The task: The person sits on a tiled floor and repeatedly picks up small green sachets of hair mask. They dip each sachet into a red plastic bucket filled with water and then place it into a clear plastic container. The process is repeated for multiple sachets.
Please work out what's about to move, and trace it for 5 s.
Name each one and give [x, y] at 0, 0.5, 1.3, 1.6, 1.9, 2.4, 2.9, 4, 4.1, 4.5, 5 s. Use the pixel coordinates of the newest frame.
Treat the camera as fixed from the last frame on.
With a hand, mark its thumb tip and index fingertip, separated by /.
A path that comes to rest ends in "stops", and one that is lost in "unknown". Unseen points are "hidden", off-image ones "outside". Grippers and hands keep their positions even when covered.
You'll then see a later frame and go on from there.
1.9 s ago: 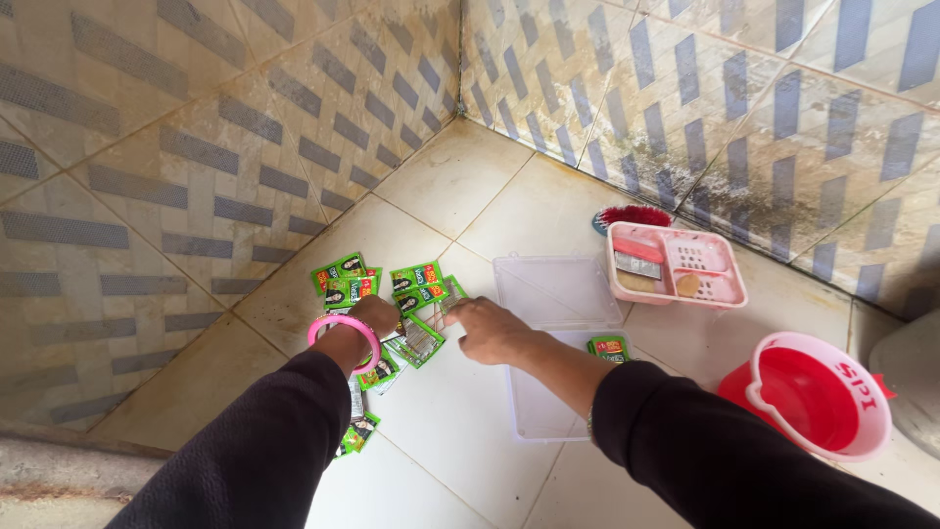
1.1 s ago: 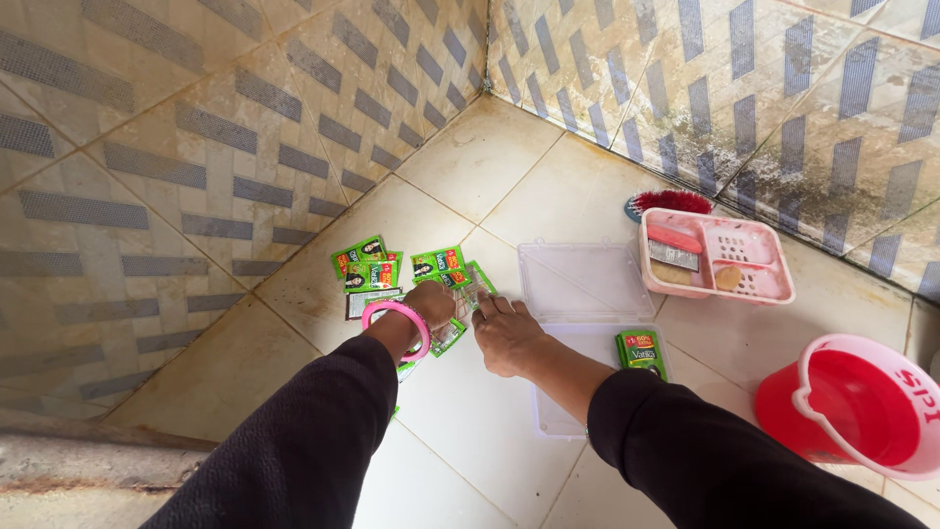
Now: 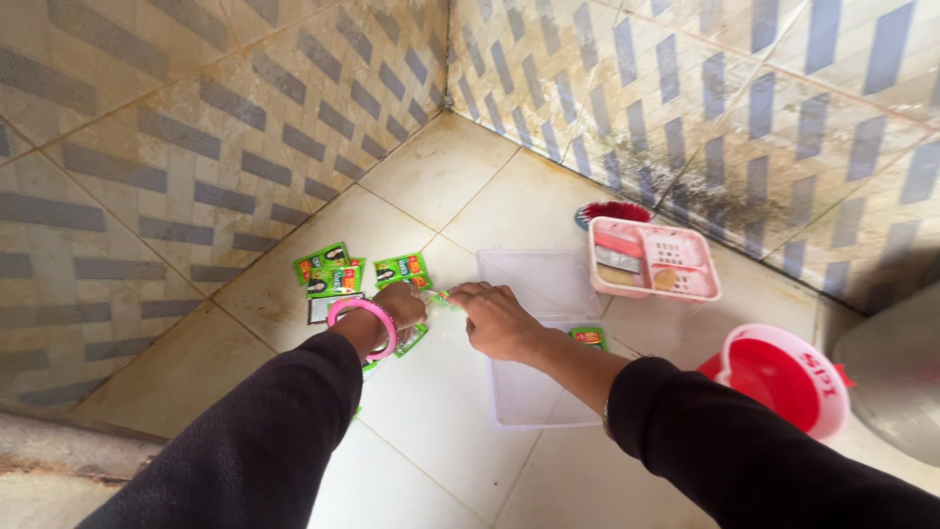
green hair mask sachet: [438, 300] [504, 315] [661, 325] [709, 313] [733, 336] [733, 338] [770, 348] [800, 331] [813, 341] [794, 366] [777, 379]
left hand: [422, 317]/[421, 307] [478, 324]/[482, 315] [612, 318]/[619, 306] [659, 301]/[656, 293] [686, 323]/[680, 315] [677, 320]/[682, 312] [728, 310]/[730, 305] [740, 304]/[742, 300] [750, 315]/[750, 310] [732, 338]/[748, 329] [739, 376]/[753, 381]
right hand: [476, 323]/[451, 301] [527, 307]/[508, 297] [678, 321]/[673, 302] [735, 312]/[730, 299] [757, 334]/[751, 324] [760, 338]/[750, 326] [753, 345]/[753, 351] [872, 298]/[818, 319] [827, 343]/[815, 332] [806, 370]/[793, 361] [774, 384]/[751, 373]

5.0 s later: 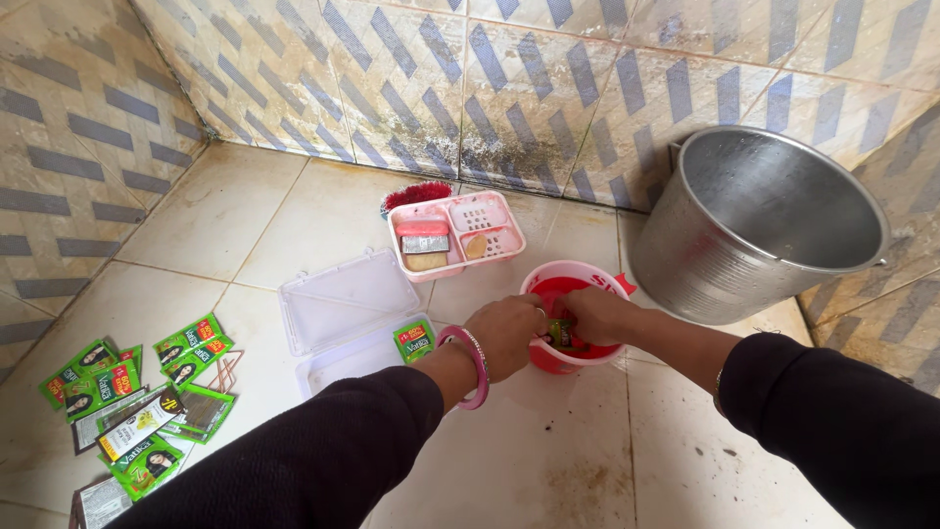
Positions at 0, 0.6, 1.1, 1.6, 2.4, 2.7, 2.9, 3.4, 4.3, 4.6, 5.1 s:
green hair mask sachet: [558, 331] [558, 323] [571, 300] [572, 289] [586, 285] [614, 300] [606, 295] [598, 291] [635, 290] [610, 291] [577, 311]
left hand: [525, 341]/[539, 340] [529, 336]/[542, 334] [541, 310]/[551, 302] [551, 319]/[553, 306] [534, 311]/[549, 306] [542, 323]/[550, 307] [528, 357]/[546, 341] [519, 376]/[551, 334] [508, 382]/[548, 332] [547, 358]/[537, 315] [554, 324]/[554, 331]
right hand: [578, 327]/[561, 322] [575, 328]/[556, 320] [571, 299]/[574, 299] [560, 315]/[567, 290] [588, 280]/[580, 286] [622, 304]/[623, 290] [619, 297]/[617, 283] [614, 286]/[616, 276] [648, 284]/[647, 271] [616, 277]/[611, 277] [583, 268]/[574, 283]

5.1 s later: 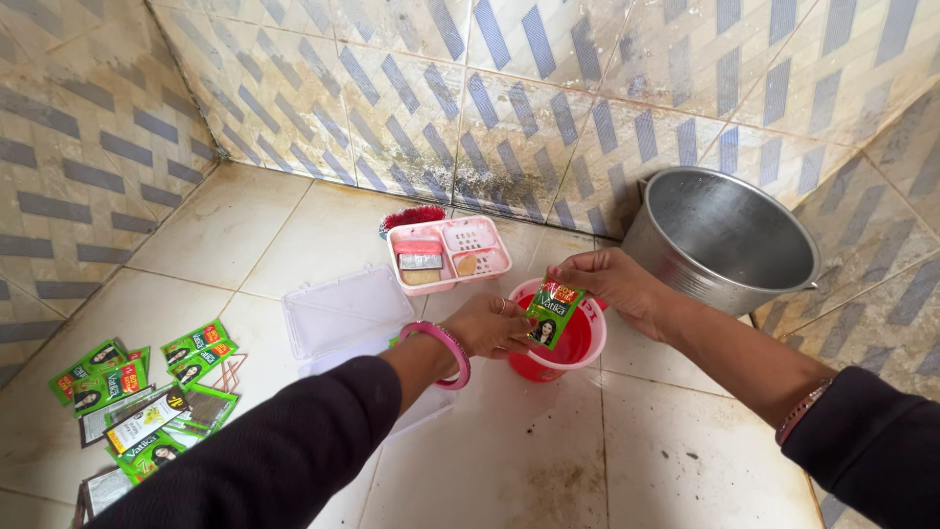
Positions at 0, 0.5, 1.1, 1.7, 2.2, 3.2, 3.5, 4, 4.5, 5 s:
green hair mask sachet: [551, 313] [517, 312] [501, 333] [469, 320] [439, 314] [409, 350] stops
left hand: [532, 325]/[532, 332] [505, 333]/[509, 334] [485, 346]/[488, 355] [455, 338]/[461, 339] [434, 331]/[434, 329] [407, 377]/[406, 352] [401, 379]/[407, 363] [389, 370]/[400, 361] [387, 363]/[395, 349] [385, 370]/[393, 343]
right hand: [555, 274]/[548, 287] [515, 330]/[512, 318] [505, 317]/[506, 321] [544, 336]/[545, 329] [500, 341]/[496, 325] [432, 358]/[424, 339] [440, 356]/[427, 343] [437, 352]/[422, 337] [425, 359]/[407, 336] [418, 359]/[410, 334]

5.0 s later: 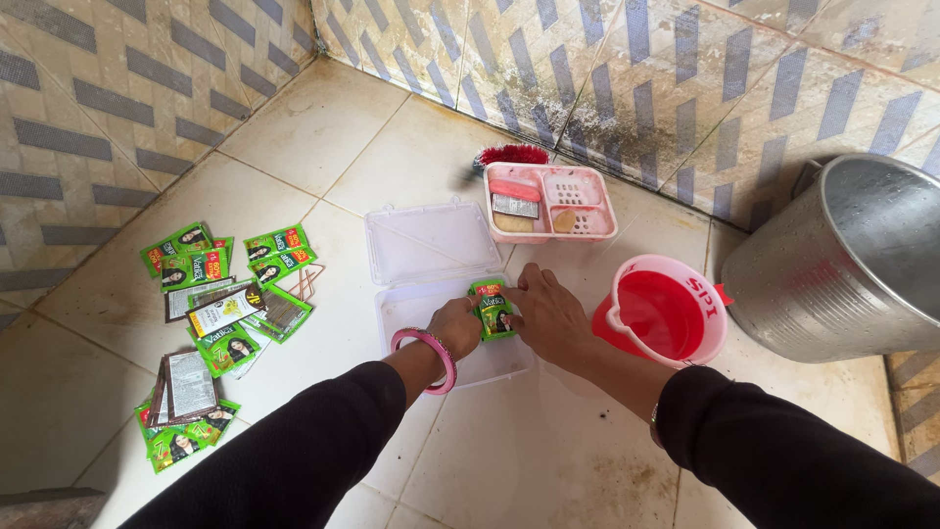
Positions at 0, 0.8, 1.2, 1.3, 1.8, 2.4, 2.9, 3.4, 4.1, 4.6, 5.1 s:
green hair mask sachet: [284, 262] [284, 262] [284, 262] [284, 262] [284, 262] [284, 262] [284, 262] [280, 282] [402, 259] [535, 252] [670, 231]
left hand: [468, 325]/[477, 297] [465, 327]/[475, 295] [391, 301]/[402, 269] [360, 285]/[366, 264] [226, 276]/[237, 274] [265, 314]/[281, 293] [281, 298]/[282, 283] [270, 316]/[284, 281] [386, 276]/[383, 276] [528, 269]/[521, 272] [645, 226]/[644, 226]
right hand: [510, 323]/[504, 293] [511, 318]/[508, 292] [461, 302]/[455, 286] [433, 296]/[425, 280] [302, 317]/[298, 299] [304, 338]/[287, 329] [280, 316]/[277, 312] [269, 303]/[262, 290] [420, 237]/[423, 233] [549, 261]/[553, 241] [716, 241]/[712, 238]

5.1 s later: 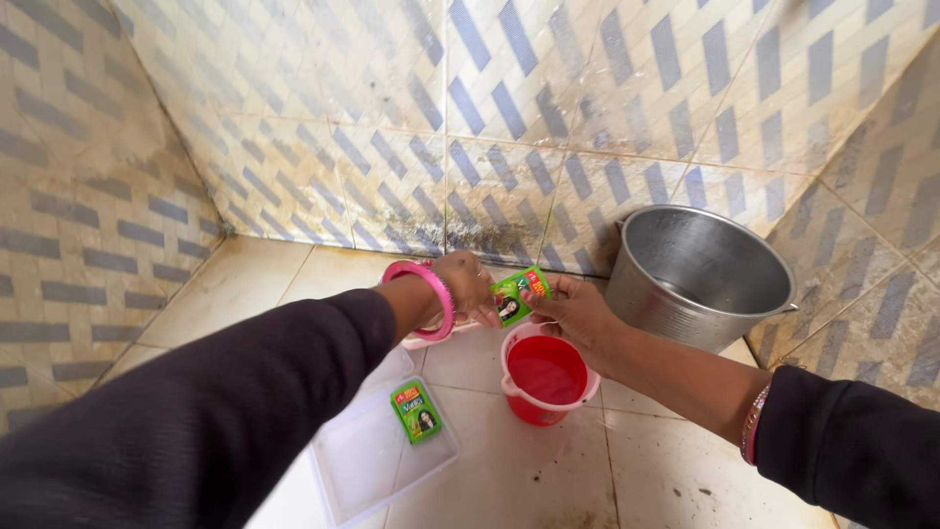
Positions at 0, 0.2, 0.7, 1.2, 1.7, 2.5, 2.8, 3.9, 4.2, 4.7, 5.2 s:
green hair mask sachet: [519, 295] [540, 294] [546, 340] [542, 362] [530, 375] [534, 362] [536, 350] [546, 346] [545, 340] [549, 351] [519, 344]
left hand: [494, 297]/[497, 297] [510, 300]/[508, 302] [520, 362]/[529, 355] [541, 407]/[531, 396] [532, 426]/[529, 393] [523, 397]/[535, 384] [501, 357]/[507, 337] [521, 349]/[520, 347] [537, 353]/[531, 348] [534, 358]/[528, 349] [512, 343]/[502, 341]
right hand: [523, 297]/[526, 294] [552, 291]/[551, 289] [567, 329]/[557, 325] [556, 355]/[547, 337] [538, 380]/[522, 371] [535, 363]/[525, 350] [537, 351]/[536, 337] [550, 325]/[552, 334] [554, 320]/[551, 327] [561, 325]/[554, 336] [562, 390]/[542, 387]

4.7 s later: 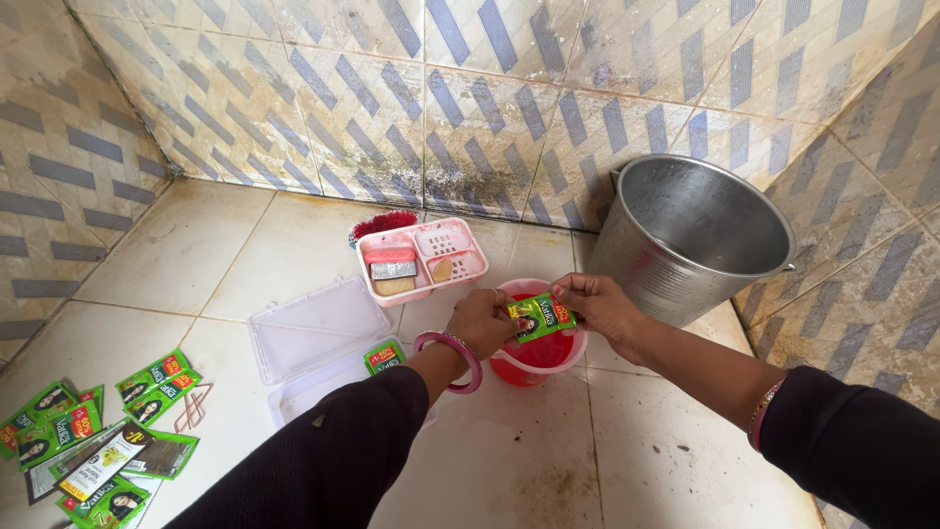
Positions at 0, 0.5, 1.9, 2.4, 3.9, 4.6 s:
green hair mask sachet: [540, 316] [507, 309] [528, 307] [531, 298] [535, 282] [561, 307]
left hand: [526, 325]/[518, 316] [500, 310]/[490, 307] [520, 298]/[523, 294] [514, 285]/[524, 278] [507, 274]/[509, 267] [481, 294]/[488, 293]
right hand: [555, 289]/[547, 300] [552, 355]/[531, 351] [540, 288]/[536, 277] [548, 309]/[548, 296] [544, 295]/[544, 292] [562, 307]/[560, 292]

